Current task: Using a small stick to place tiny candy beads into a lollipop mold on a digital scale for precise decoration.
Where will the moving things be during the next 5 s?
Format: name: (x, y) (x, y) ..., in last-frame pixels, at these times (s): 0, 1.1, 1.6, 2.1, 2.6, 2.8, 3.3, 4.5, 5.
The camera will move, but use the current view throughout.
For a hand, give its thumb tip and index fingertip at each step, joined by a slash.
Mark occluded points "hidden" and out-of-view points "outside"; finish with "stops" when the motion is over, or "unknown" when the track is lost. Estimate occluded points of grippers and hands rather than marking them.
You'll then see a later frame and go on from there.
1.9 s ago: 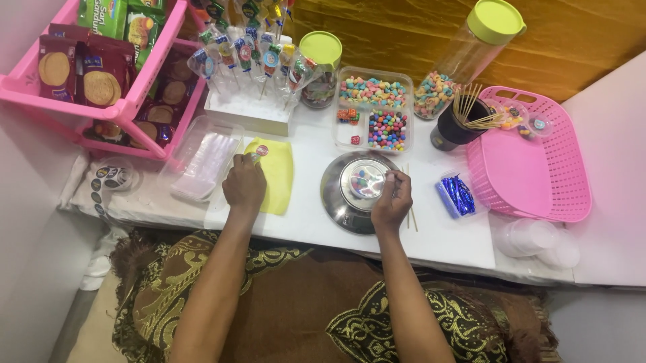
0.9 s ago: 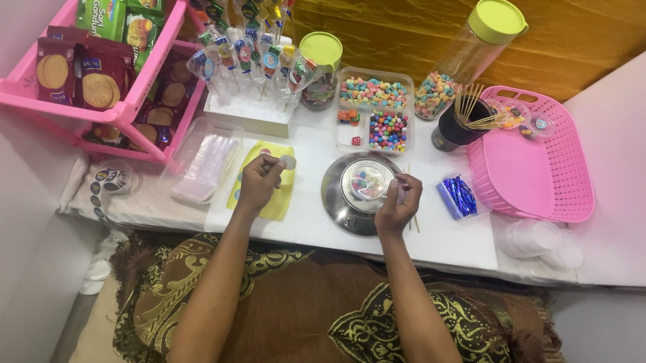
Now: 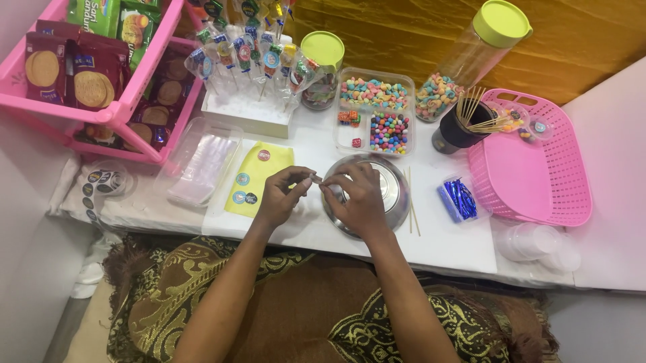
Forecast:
small clear cup filled with candy: (369, 185) (369, 185) (369, 185) (369, 185) (369, 189) (368, 189) (368, 190) (378, 183) (482, 157)
round yellow and dark sticker: (316, 178) (317, 191) (335, 187) (353, 184) (371, 181) (371, 182) hidden (382, 185) (486, 154)
round blue sticker: hidden (310, 190) (296, 184) (284, 179) (272, 174) stops
left hand: (310, 180)/(312, 180) (314, 179)/(313, 185) (279, 170)/(278, 170) (287, 178)/(278, 181) (359, 201)/(365, 181) (362, 201)/(367, 183) (364, 202)/(368, 186) (368, 203)/(348, 156) (366, 192)/(353, 165)
right hand: (321, 187)/(326, 185) (320, 189)/(321, 186) (363, 175)/(364, 174) (375, 186)/(378, 184) (376, 190)/(376, 187) (374, 193)/(376, 189) (376, 190)/(373, 180) (365, 203)/(379, 190) (464, 169)/(488, 162)

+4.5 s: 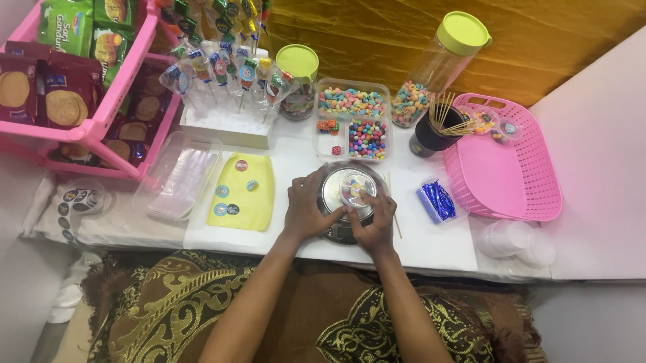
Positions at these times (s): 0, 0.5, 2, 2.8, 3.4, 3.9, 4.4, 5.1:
small clear cup filled with candy: (357, 192) (453, 163) (466, 146) stops
empty clear cup with hinged lid: hidden hidden hidden (521, 238) (382, 194) (346, 194) stops
round yellow and dark sticker: (360, 193) (454, 160) (465, 145) stops
left hand: (349, 211)/(327, 166) (346, 200)/(333, 175) (342, 201)/(332, 176) (341, 201)/(330, 176) (350, 214)/(337, 177) (348, 207)/(333, 173) (347, 213)/(336, 181) (347, 212)/(337, 180)
right hand: (347, 211)/(359, 198) (438, 174)/(459, 167) (479, 231)/(522, 221) (509, 227)/(545, 221) (397, 201)/(406, 175) (368, 195)/(364, 178) (364, 207)/(359, 189) (401, 218)/(403, 213)

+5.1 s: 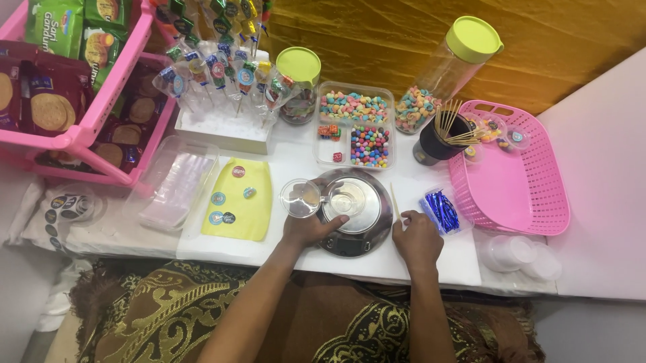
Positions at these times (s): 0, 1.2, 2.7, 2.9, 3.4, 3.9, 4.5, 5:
pair of thin wooden sticks: (396, 206) (396, 214) (446, 203) (446, 201) (439, 203) (437, 202) (430, 206) (427, 209)
right hand: (402, 226)/(403, 220) (396, 196)/(398, 195) (446, 185)/(459, 164) (445, 187)/(458, 168) (440, 188)/(449, 178) (442, 190)/(457, 174) (443, 194)/(452, 179) (441, 197)/(453, 185)

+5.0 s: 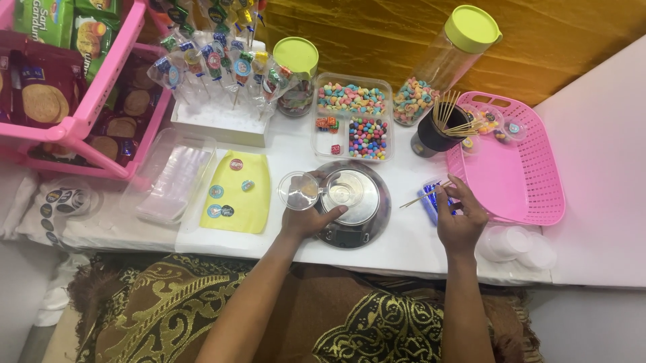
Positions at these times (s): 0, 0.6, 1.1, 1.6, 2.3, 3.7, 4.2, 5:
pair of thin wooden sticks: (426, 195) (421, 141) (410, 142) (408, 143) (410, 143) (401, 143) (407, 142) (410, 143)
right hand: (439, 188)/(451, 175) (434, 139)/(451, 124) (414, 140)/(426, 126) (407, 144)/(425, 126) (414, 141)/(417, 136) (395, 141)/(402, 137) (407, 141)/(414, 137) (419, 139)/(427, 134)

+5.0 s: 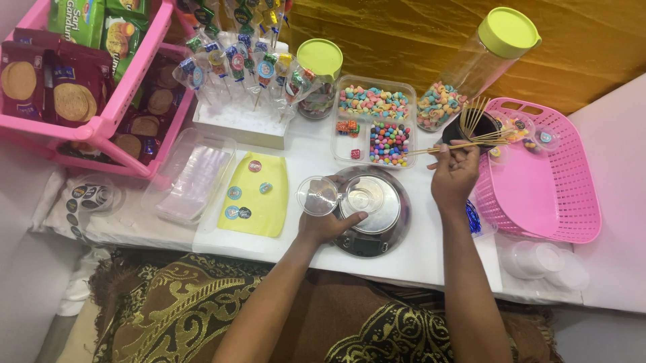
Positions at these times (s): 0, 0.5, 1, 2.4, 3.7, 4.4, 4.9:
pair of thin wooden sticks: (434, 150) (444, 188) (447, 177) (428, 148) stops
right hand: (445, 147)/(452, 142) (450, 183)/(451, 179) (453, 173)/(453, 168) (427, 143)/(430, 140) stops

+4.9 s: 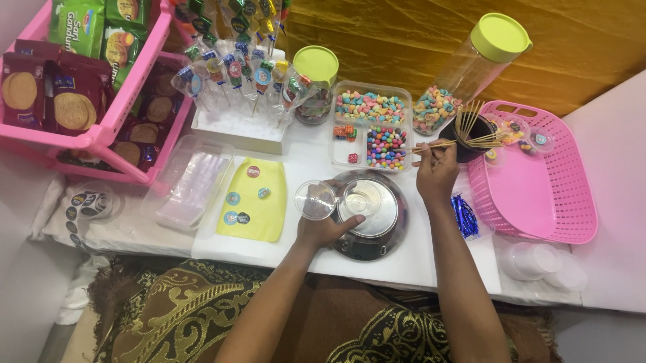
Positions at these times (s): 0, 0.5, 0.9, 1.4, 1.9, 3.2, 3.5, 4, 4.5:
right hand: (425, 144)/(431, 144) (427, 145)/(432, 144) (430, 146)/(437, 146) (413, 147)/(424, 147) (420, 146)/(428, 146) (416, 147)/(424, 148) (414, 147)/(419, 145) (414, 148)/(415, 147) (426, 151)/(427, 151)

